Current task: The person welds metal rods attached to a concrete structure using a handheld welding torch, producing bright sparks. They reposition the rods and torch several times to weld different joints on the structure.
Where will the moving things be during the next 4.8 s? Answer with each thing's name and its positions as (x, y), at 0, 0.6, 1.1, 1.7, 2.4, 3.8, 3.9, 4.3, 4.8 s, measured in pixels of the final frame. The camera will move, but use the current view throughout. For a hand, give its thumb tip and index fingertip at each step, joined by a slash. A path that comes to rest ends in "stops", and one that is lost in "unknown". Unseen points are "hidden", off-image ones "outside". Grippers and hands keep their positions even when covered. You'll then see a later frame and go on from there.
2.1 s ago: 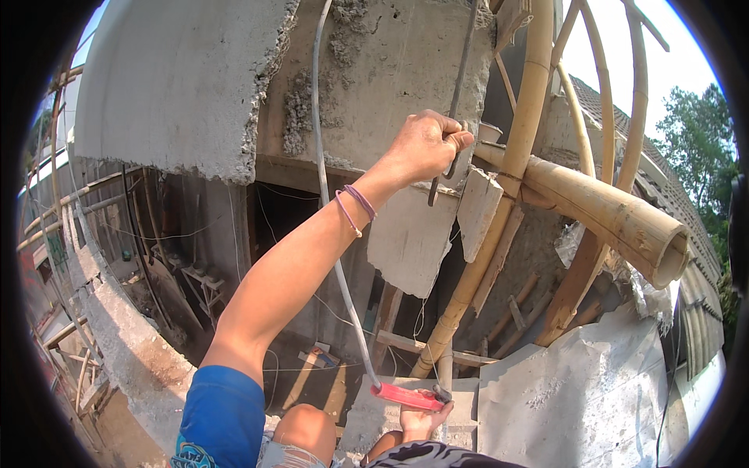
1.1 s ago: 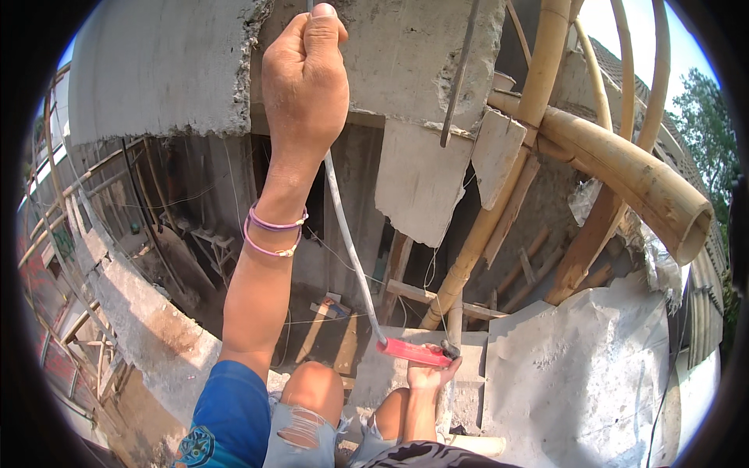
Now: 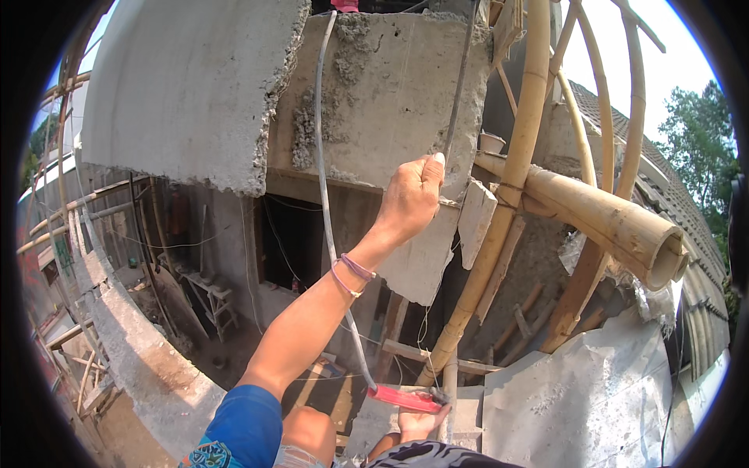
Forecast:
bent rectangular steel rod loop: (446, 199) (450, 201) (437, 210) (421, 223) hidden (368, 159) (352, 182) (368, 171) (461, 165)
left hand: (439, 156)/(431, 193) (437, 172)/(434, 209) (355, 161)/(372, 191) (410, 182)/(412, 214) (360, 135)/(369, 165) (377, 144)/(383, 168) (371, 139)/(382, 164) (332, 120)/(352, 141) (452, 91)/(453, 119)

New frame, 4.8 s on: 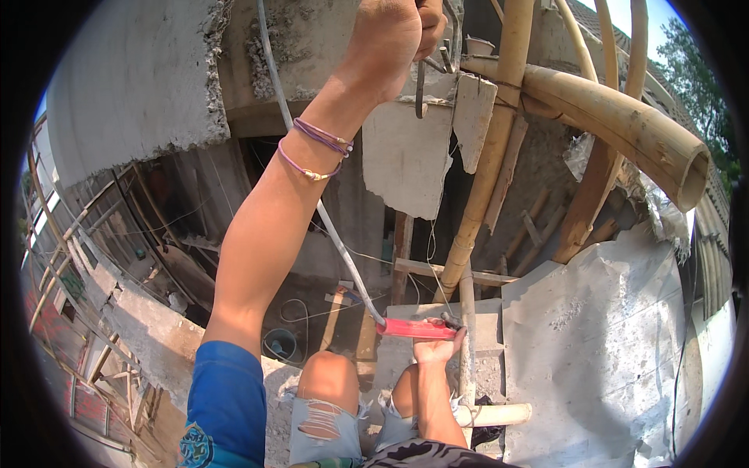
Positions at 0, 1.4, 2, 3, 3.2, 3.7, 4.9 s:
bent rectangular steel rod loop: (444, 49) hidden (429, 62) (432, 68) (430, 63) stops
left hand: outside (441, 30)/(428, 51) (447, 37)/(432, 51) (450, 38)/(441, 59) (445, 37)/(438, 56) (445, 34)/(427, 51) (447, 37)/(432, 51)

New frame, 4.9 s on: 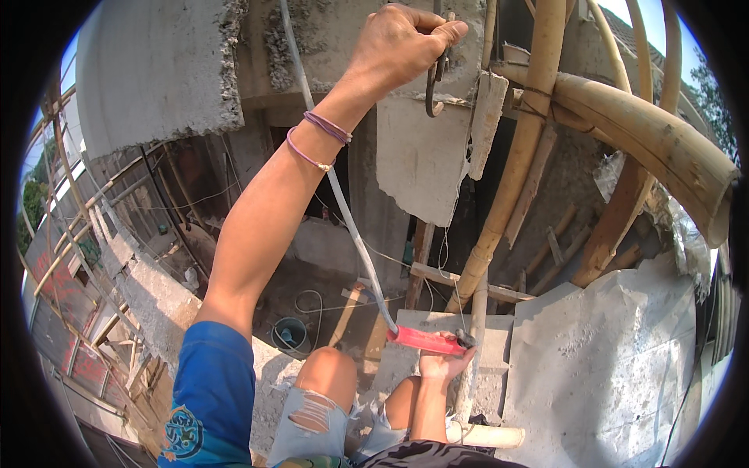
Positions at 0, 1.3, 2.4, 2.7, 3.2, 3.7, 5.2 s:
red-handled welding electrode holder: (432, 342) (440, 347) (451, 353) (445, 348) (435, 343) (455, 341) (426, 343)
bent rectangular steel rod loop: (444, 53) (448, 50) (455, 53) (457, 41) (420, 24) (235, 355) (250, 401)
left hand: (462, 29)/(448, 45) (458, 21)/(434, 26) (456, 17)/outside (462, 30)/(439, 4) outside (224, 328)/(225, 324) (246, 404)/(245, 410)
right hand: (477, 345)/(463, 335) (483, 348)/(469, 340) (491, 353)/(477, 347) (488, 352)/(472, 342) (482, 349)/(463, 338) (487, 341)/(480, 337) (476, 347)/(460, 337)

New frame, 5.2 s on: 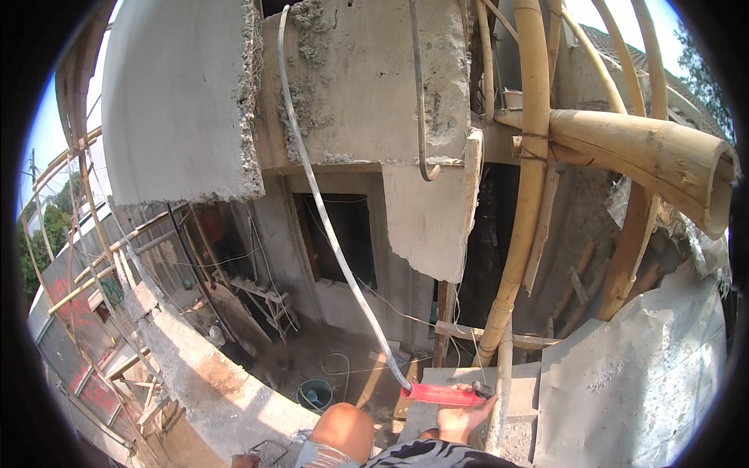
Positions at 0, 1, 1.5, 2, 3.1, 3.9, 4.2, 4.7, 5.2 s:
red-handled welding electrode holder: (446, 395) (447, 389) (450, 388) (453, 389) (455, 393) (458, 393) (458, 393) (460, 393) (465, 397)
bent rectangular steel rod loop: (269, 452) outside (428, 103) (428, 114) stops
left hand: (264, 454)/(263, 459) (241, 3)/(272, 2) (439, 85)/(426, 84) (443, 110)/(430, 108) (446, 109)/(426, 101) (439, 100)/(429, 93) (440, 99)/(430, 93) (448, 109)/(436, 106) (448, 112)/(431, 101)
right hand: (498, 395)/(480, 388) (498, 393)/(478, 383) (500, 393)/(483, 383) (500, 392)/(486, 384) (504, 394)/(486, 386) (504, 395)/(488, 388) (504, 394)/(488, 388) (505, 395)/(488, 386) (517, 399)/(497, 393)

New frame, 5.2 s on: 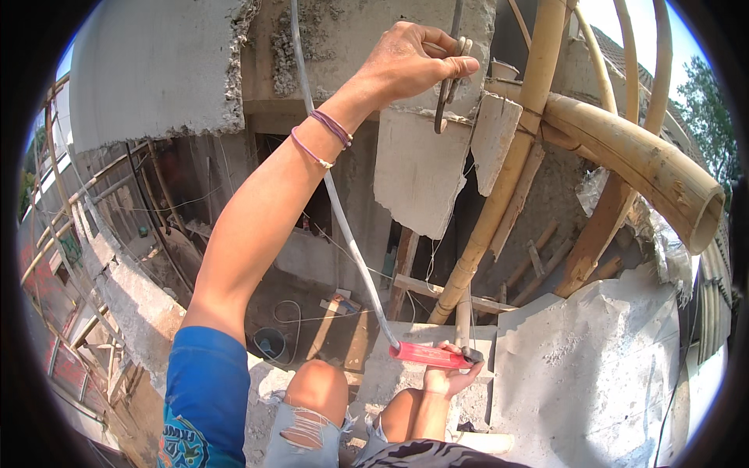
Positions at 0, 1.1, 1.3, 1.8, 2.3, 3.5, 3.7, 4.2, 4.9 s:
red-handled welding electrode holder: (437, 356) (576, 331) (644, 312) (650, 217) (684, 222) (616, 151) (655, 198) (622, 152) (544, 83)
bent rectangular steel rod loop: (458, 70) (460, 59) (453, 74) (442, 90) (434, 93) (429, 101) (432, 94) (427, 93) (429, 99)
left hand: (479, 71)/(456, 55) (482, 92)/(438, 45) (473, 104)/(436, 71) (451, 112)/(417, 103) (444, 115)/(413, 107) (438, 122)/(401, 104) (438, 113)/(401, 95) (437, 115)/(405, 92) (443, 118)/(404, 87)
right hand: (486, 361)/(469, 353) (666, 308)/(624, 298) (717, 273)/(676, 268) (706, 233)/(655, 184) (715, 250)/(672, 216) (659, 171)/(600, 165) (685, 214)/(637, 196) (653, 160)/(593, 173) (563, 74)/(515, 103)

